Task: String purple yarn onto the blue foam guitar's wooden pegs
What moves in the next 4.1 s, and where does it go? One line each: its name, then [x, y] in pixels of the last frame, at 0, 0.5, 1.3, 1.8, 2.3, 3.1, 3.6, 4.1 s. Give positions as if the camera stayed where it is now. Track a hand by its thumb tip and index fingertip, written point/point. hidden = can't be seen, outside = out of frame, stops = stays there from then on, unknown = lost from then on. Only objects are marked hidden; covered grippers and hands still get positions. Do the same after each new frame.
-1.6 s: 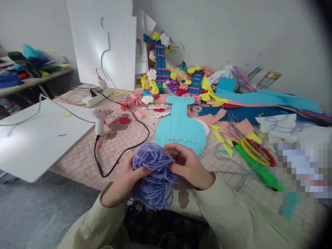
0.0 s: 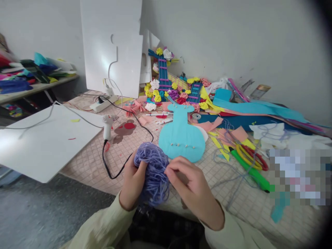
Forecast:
purple yarn bundle: [154, 174] [160, 178] [161, 185] [165, 186] [165, 186] [166, 190] [168, 183] [167, 195]
left hand: [149, 157]/[150, 154] [148, 159]/[148, 142] [155, 154]/[156, 153] [169, 172]/[168, 152] [162, 168]/[164, 164] [170, 169]/[168, 174] [168, 173]/[163, 155] [160, 172]/[163, 173]
right hand: [168, 171]/[166, 177] [171, 157]/[169, 168] [188, 174]/[188, 188] [187, 164]/[187, 180] [175, 247]/outside [178, 181]/[173, 179] [176, 169]/[170, 168] [177, 182]/[174, 183]

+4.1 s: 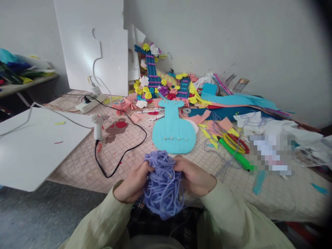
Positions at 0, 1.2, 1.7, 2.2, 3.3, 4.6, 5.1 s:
purple yarn bundle: [163, 184] [162, 184] [158, 176] [162, 154] [160, 157] [160, 159] [161, 164]
left hand: [155, 165]/[158, 165] [158, 162]/[162, 162] [160, 148]/[159, 157] unknown
right hand: [171, 170]/[168, 172] [168, 173]/[166, 172] [171, 167]/[167, 170] [175, 147]/[174, 152] [166, 148]/[166, 151] [169, 152]/[161, 145] [163, 155]/[163, 151]

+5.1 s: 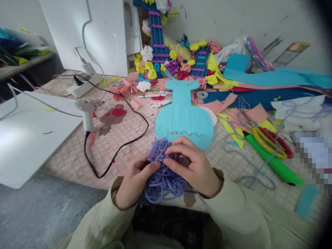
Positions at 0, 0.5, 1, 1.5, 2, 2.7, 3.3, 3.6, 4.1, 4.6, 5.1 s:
purple yarn bundle: [163, 173] [165, 174] [166, 177] [166, 175] [165, 178] [166, 178] [165, 176] [164, 178] [163, 179] stops
left hand: [161, 162]/[163, 161] [163, 164]/[163, 167] [164, 163]/[164, 172] [161, 163]/[163, 164] [164, 162]/[162, 167] [163, 163]/[163, 169] [161, 160]/[160, 168] [161, 161]/[161, 167] [161, 161]/[161, 167] [162, 162]/[162, 169] [159, 159]/[160, 166]
right hand: [166, 161]/[166, 155] [173, 156]/[170, 153] [172, 156]/[171, 157] [174, 154]/[175, 155] [172, 154]/[173, 157] [172, 153]/[173, 156] [177, 156]/[173, 154] [174, 158]/[170, 161] [170, 164]/[170, 164] [172, 162]/[171, 157] [171, 155]/[171, 161]

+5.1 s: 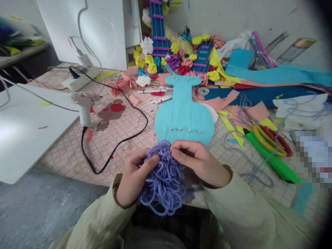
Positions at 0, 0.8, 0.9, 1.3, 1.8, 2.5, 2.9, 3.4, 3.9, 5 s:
left hand: [159, 156]/[159, 162] [163, 159]/[161, 165] [162, 158]/[161, 162] [161, 156]/[161, 158] [162, 157]/[161, 159] [152, 157]/[158, 144] [161, 159]/[164, 158] [155, 159]/[157, 158] [158, 158]/[160, 156] [162, 162]/[163, 164]
right hand: [171, 152]/[171, 158] [171, 150]/[171, 153] [171, 151]/[169, 152] [170, 156]/[168, 158] [172, 156]/[172, 159] [171, 154]/[172, 155] [170, 154]/[171, 158] [169, 157]/[167, 151] [171, 151]/[168, 146] [170, 152]/[171, 156]

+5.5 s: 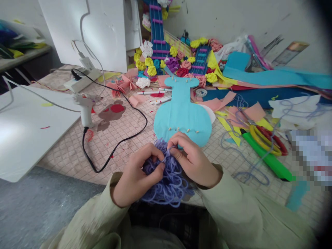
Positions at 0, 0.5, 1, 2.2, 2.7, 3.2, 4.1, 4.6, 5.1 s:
purple yarn bundle: [166, 176] [165, 175] [164, 176] [164, 179] [168, 172] [166, 178] [166, 180] [169, 182] [171, 183]
left hand: [162, 164]/[163, 164] [157, 160]/[160, 160] [155, 162]/[160, 167] [160, 155]/[157, 167] [163, 156]/[158, 159] [162, 158]/[163, 161] [169, 157]/[169, 168] [172, 163]/[170, 173] [172, 163]/[169, 175]
right hand: [170, 149]/[171, 153] [170, 150]/[170, 154] [167, 154]/[168, 158] [168, 156]/[168, 150] outside/[322, 137] outside [181, 163]/[178, 165] [181, 165]/[179, 170] [186, 167]/[184, 171]

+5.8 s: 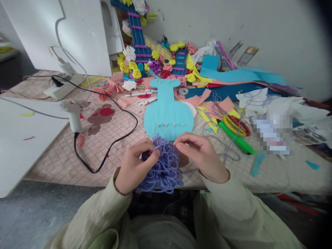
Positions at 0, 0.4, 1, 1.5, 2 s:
purple yarn bundle: [162, 166] [163, 168] [162, 172] [165, 162] [163, 179]
left hand: [159, 151]/[158, 161] [162, 152]/[158, 162] [155, 150]/[152, 161] [141, 145]/[142, 138] [163, 162]/[170, 155]
right hand: [176, 145]/[175, 147] [170, 155]/[169, 156] [173, 155]/[178, 160] [178, 143]/[192, 153] [202, 150]/[202, 164]

